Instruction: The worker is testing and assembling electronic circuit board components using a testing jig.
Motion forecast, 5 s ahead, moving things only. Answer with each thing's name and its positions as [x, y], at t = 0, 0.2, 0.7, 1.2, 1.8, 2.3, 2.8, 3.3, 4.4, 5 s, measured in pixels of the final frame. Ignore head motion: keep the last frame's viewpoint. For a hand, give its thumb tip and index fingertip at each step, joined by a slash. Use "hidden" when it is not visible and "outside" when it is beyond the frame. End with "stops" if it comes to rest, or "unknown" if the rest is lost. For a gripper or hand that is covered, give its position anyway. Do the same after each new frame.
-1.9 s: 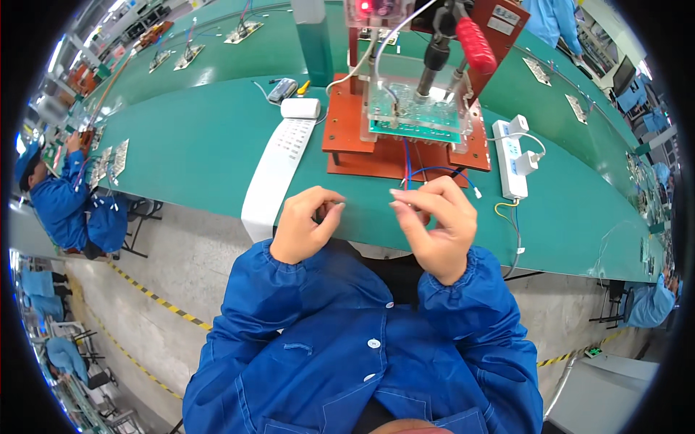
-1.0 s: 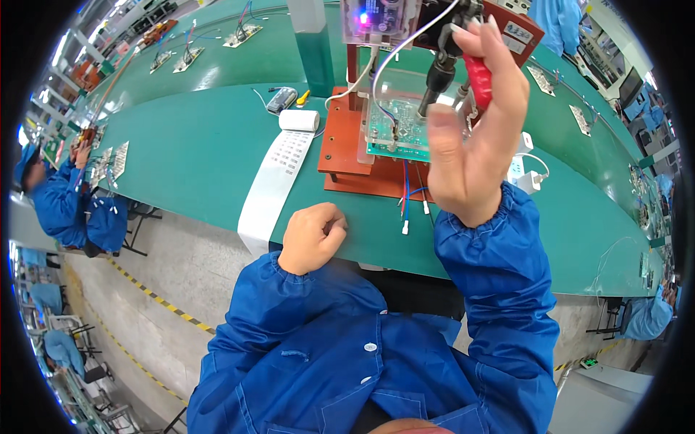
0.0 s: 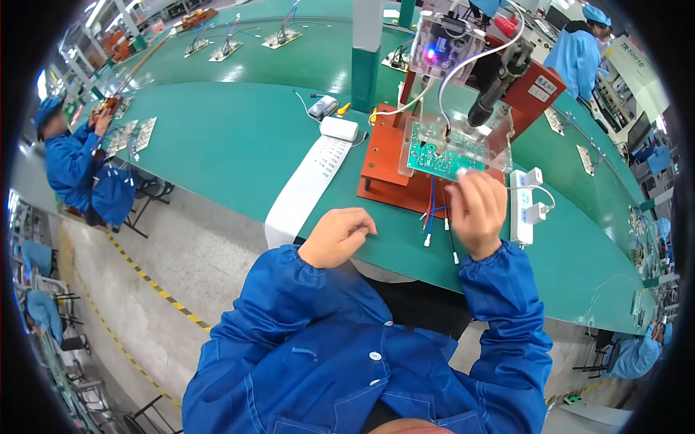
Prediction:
circuit board with wires: [445, 155] [446, 157] [412, 261] [411, 259] [412, 258] [414, 258] [420, 259] [573, 198] [494, 105] [494, 105]
circuit board with wires: [554, 120] [554, 120] [554, 120] [554, 120] [554, 120] [554, 120] [554, 120] [554, 120] [554, 120] [559, 148]
left hand: [362, 231]/[369, 231] [359, 229]/[364, 232] [382, 281]/[407, 225] [384, 281]/[403, 234] [381, 281]/[402, 233] [383, 278]/[404, 233] [385, 279]/[401, 220] [352, 235]/[355, 234] [330, 253]/[331, 253] [349, 238]/[348, 238]
right hand: [462, 184]/[467, 175] [472, 177]/[473, 169] [434, 237]/[432, 206] [442, 256]/[442, 254] [439, 255]/[442, 253] [439, 273]/[443, 250] [423, 296]/[448, 244] [558, 202]/[580, 212] [530, 135]/[528, 116] [575, 184]/[579, 175]

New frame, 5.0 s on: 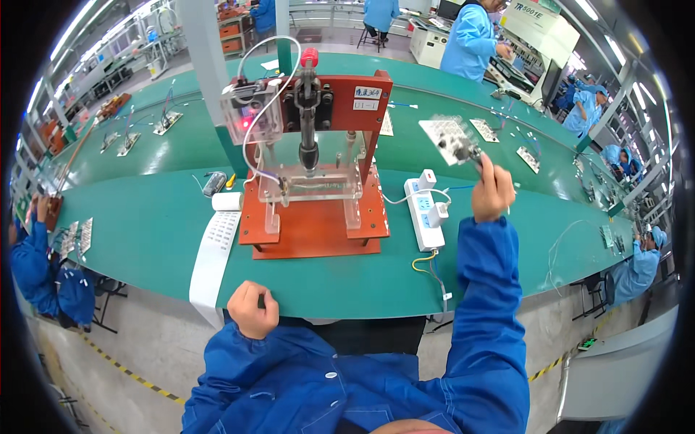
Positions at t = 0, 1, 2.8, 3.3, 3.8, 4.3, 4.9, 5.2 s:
circuit board with wires: [450, 140] [340, 290] [308, 201] [336, 194] [308, 201] stops
left hand: [264, 295]/[262, 296] [284, 313]/[285, 313] [292, 16]/[283, 9] [337, 129]/[320, 127] [205, 263]/[192, 249] [218, 246]/[214, 238] [232, 252]/[235, 250] [223, 232]/[231, 237]
right hand: [483, 168]/[482, 157] [418, 275]/[416, 274] [303, 210]/[299, 230] [309, 214]/[302, 227] [306, 252]/[317, 220] [352, 297]/[336, 264] [232, 247]/[231, 239] [233, 248]/[231, 244]

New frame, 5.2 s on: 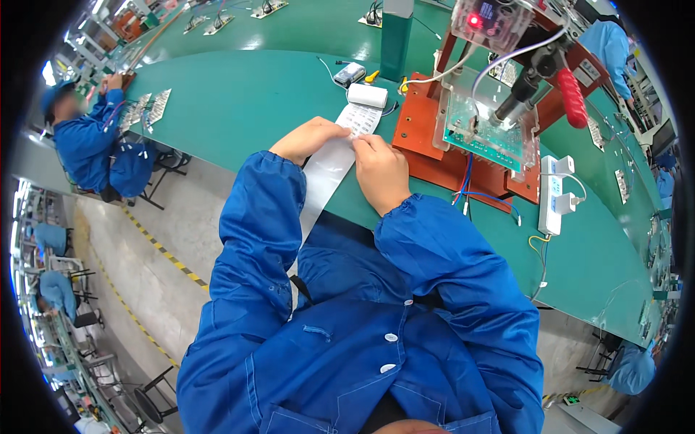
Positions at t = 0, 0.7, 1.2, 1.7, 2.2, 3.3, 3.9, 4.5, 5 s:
circuit board with wires: [484, 130] [484, 130] [484, 130] [484, 130] [483, 139] [445, 244] [444, 245] [444, 245] [557, 221]
red jig lever handle: [571, 98] [571, 98] [570, 107] [561, 48] [548, 7] stops
left hand: [348, 130]/[352, 138] [348, 278]/[357, 258] [348, 273]/[356, 258] [345, 272]/[351, 258] [353, 270]/[360, 257] [420, 263]/[434, 217] [419, 262]/[433, 219] [414, 264]/[432, 218] [384, 224]/[392, 195]
right hand: [355, 151]/[354, 145] [539, 219]/[566, 191] [560, 98]/[576, 71] [577, 54]/[599, 53] [502, 166]/[506, 159] [476, 243]/[477, 242] [473, 245]/[477, 243] [458, 272]/[475, 232] [539, 271]/[581, 234]

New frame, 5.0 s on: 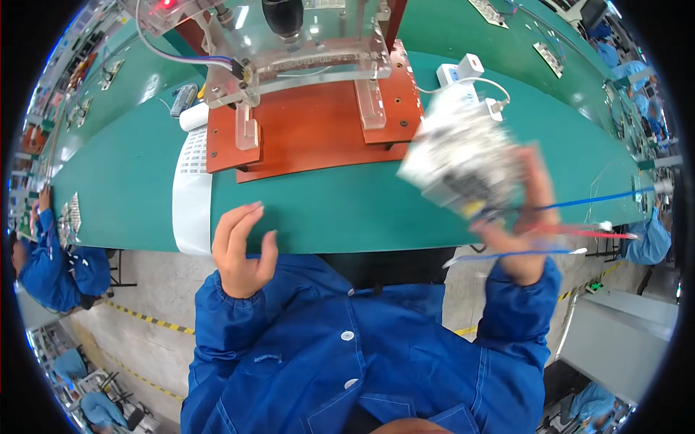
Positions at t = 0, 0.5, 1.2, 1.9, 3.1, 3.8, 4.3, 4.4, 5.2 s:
circuit board with wires: [462, 157] [450, 17] outside outside hidden hidden hidden hidden hidden
circuit board with wires: [489, 11] [489, 11] [473, 20] [524, 37] [309, 319] [302, 107] [315, 100] [310, 102] [295, 96]
left hand: [269, 236]/[256, 207] [232, 253]/[228, 243] [227, 257]/[225, 246] [251, 227]/[250, 211] [311, 263]/[282, 195] [116, 84]/[100, 34] unknown
right hand: [476, 218]/[523, 149] [446, 26]/[465, 15] [453, 18]/[448, 10] [521, 63]/[523, 60] [316, 280]/[302, 242] [294, 98]/[290, 131] [291, 105]/[295, 132] [289, 105]/[288, 131] [322, 207]/[331, 172]

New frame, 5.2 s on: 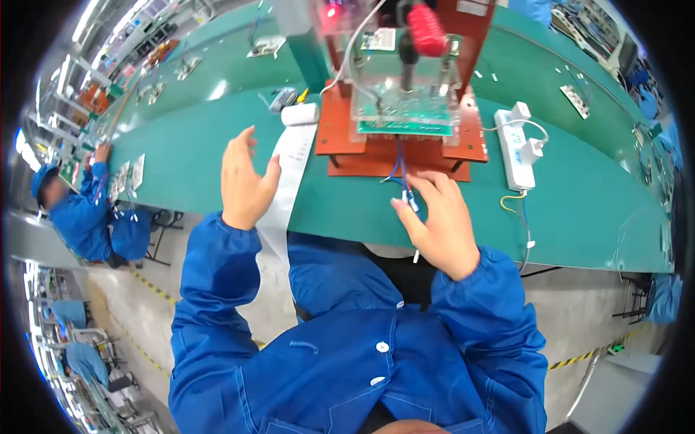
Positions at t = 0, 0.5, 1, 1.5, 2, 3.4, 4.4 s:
circuit board with wires: [404, 115] [404, 115] [404, 115] [404, 115] [404, 115] [404, 115] [409, 226]
left hand: [270, 155]/[254, 121] [297, 164]/[289, 132] [290, 165]/[283, 130] [312, 234]/[315, 228] [346, 212]/[345, 212] [342, 207]/[342, 207] [385, 263]/[401, 199]
right hand: [401, 203]/[412, 178] [300, 164]/[295, 152] [291, 156]/[290, 151] [463, 233]/[454, 218] [467, 236]/[456, 224] [477, 1]/outside [423, 203]/[413, 180]

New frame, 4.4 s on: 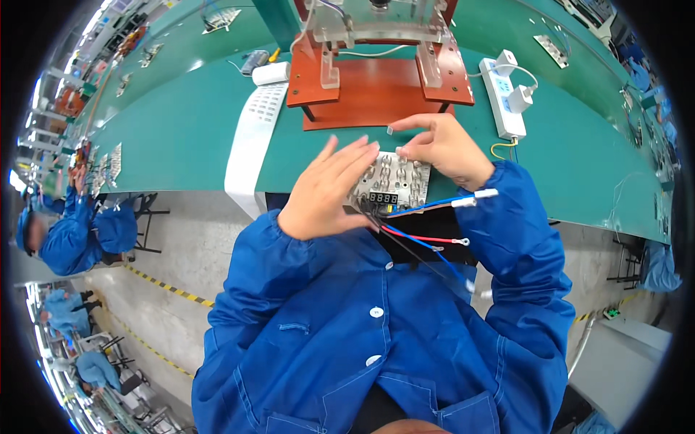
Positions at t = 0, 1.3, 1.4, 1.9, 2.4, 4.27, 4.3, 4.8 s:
circuit board with wires: [391, 182] [386, 187] [386, 187] [387, 187] [409, 194] [444, 5] [444, 5] hidden
circuit board with wires: [551, 50] [551, 50] [551, 50] [551, 50] [551, 50] [551, 50] [551, 50] [506, 23]
left hand: [368, 224]/[379, 153] [373, 212]/[378, 155] [372, 212]/[377, 156] [373, 212]/[381, 159] [357, 225]/[363, 160] [311, 193]/[311, 200] [310, 195]/[310, 202] [320, 191]/[319, 196]
right hand: [403, 156]/[391, 134] [425, 174]/[429, 169] [424, 174]/[428, 165] [430, 181]/[422, 159] [435, 235]/[449, 164] [524, 60]/[540, 50] [523, 57]/[540, 47] [507, 47]/[509, 35]

